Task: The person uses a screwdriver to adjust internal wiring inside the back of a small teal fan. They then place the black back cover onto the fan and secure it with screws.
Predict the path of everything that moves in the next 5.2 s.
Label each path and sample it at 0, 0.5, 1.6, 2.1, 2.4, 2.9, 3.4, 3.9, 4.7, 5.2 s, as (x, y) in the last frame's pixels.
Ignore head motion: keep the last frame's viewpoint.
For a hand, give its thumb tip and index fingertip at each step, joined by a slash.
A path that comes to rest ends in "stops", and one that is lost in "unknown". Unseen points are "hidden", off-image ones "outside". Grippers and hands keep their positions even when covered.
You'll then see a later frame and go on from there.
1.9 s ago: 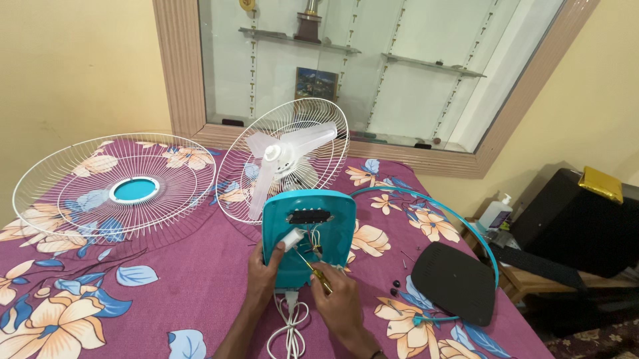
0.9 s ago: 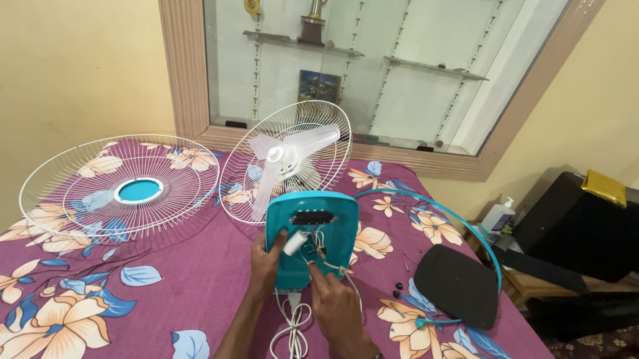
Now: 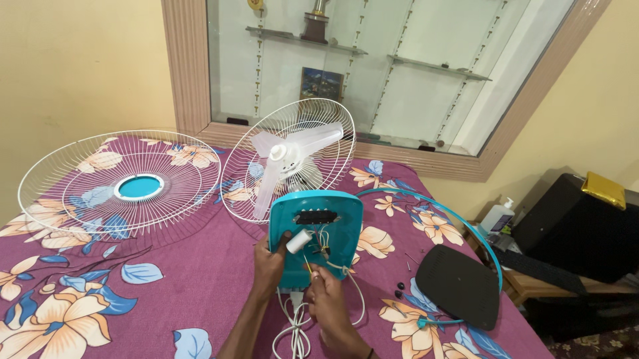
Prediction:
left hand: (288, 233)/(292, 239) (281, 231)/(289, 239) (284, 235)/(289, 236) (284, 235)/(289, 236) (285, 235)/(289, 236) (285, 235)/(290, 236) (285, 238)/(291, 235) (285, 238)/(291, 236) (300, 249)/(293, 234) (291, 239)/(290, 236)
right hand: (314, 274)/(305, 266) (324, 269)/(313, 270) (319, 275)/(318, 263) (319, 275)/(317, 266) (318, 274)/(316, 265) (318, 274)/(316, 266) (310, 276)/(314, 269) (310, 269)/(306, 269) (320, 274)/(323, 267) (320, 277)/(323, 267)

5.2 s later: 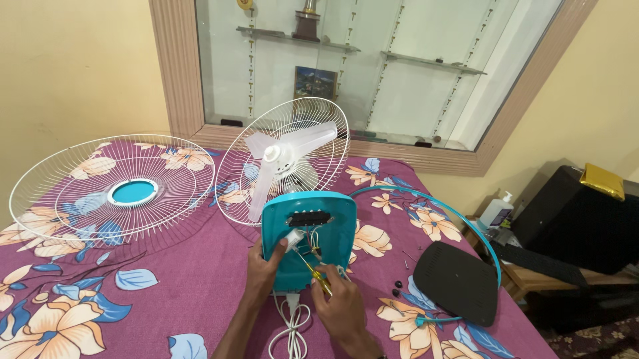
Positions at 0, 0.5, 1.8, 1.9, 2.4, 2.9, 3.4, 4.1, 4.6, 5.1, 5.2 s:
right hand: (314, 279)/(317, 269) (313, 278)/(316, 270) (312, 277)/(304, 277) (315, 276)/(309, 279) (316, 279)/(318, 271) (316, 279)/(317, 272) (311, 279)/(313, 272) (311, 277)/(306, 277) (314, 275)/(301, 278) (319, 273)/(317, 260) (319, 278)/(316, 265)

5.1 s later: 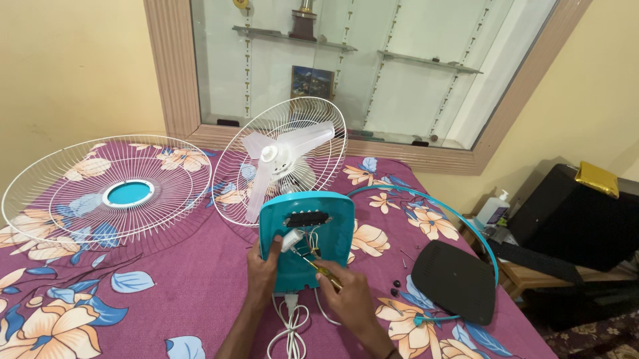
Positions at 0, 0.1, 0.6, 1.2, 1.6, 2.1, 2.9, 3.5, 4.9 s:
yellow-handled screwdriver: (319, 270) (318, 270) (312, 267) (309, 264) (305, 265) (308, 268) (316, 267) (314, 271) (301, 263)

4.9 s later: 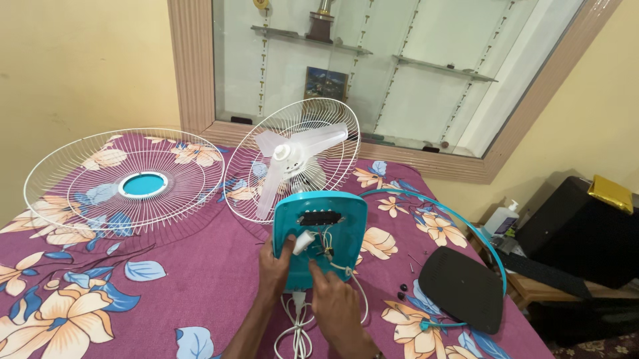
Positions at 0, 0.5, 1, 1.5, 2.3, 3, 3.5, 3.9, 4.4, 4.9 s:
yellow-handled screwdriver: (310, 262) (317, 268) (322, 270) (319, 268) (317, 266) (317, 268) (317, 268) (317, 269) (317, 267) (312, 266)
right hand: (318, 282)/(314, 261) (323, 268)/(315, 265) (326, 270)/(317, 264) (321, 272)/(319, 262) (321, 273)/(318, 262) (321, 273)/(318, 263) (322, 273)/(319, 262) (321, 274)/(318, 264) (321, 272)/(319, 264) (312, 276)/(314, 267)

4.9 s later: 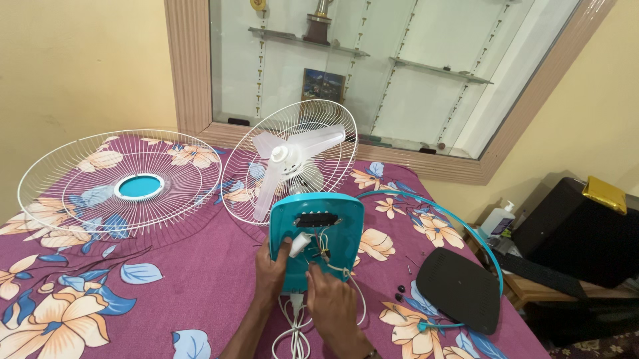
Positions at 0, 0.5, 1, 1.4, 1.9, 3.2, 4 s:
yellow-handled screwdriver: (310, 266) (311, 267) (314, 270) (321, 271) (319, 271) (312, 270) (324, 270)
right hand: (309, 277)/(312, 268) (311, 269)/(313, 267) (316, 270)/(315, 271) (321, 280)/(321, 266) (319, 280)/(319, 266) (317, 270)/(308, 269) (323, 274)/(322, 263)

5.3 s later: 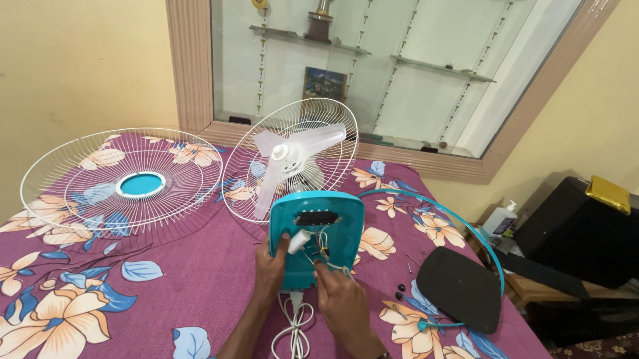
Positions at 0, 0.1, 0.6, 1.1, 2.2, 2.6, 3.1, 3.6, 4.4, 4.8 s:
yellow-handled screwdriver: (315, 265) (313, 264) (312, 267) (314, 271) (317, 269) (316, 267) (311, 265) (312, 267) (319, 272) (327, 272)
right hand: (316, 275)/(317, 262) (315, 277)/(315, 261) (314, 273)/(314, 263) (322, 273)/(306, 272) (320, 282)/(317, 264) (320, 281)/(317, 264) (318, 292)/(314, 261) (315, 275)/(312, 262) (329, 270)/(320, 270) (324, 273)/(325, 263)

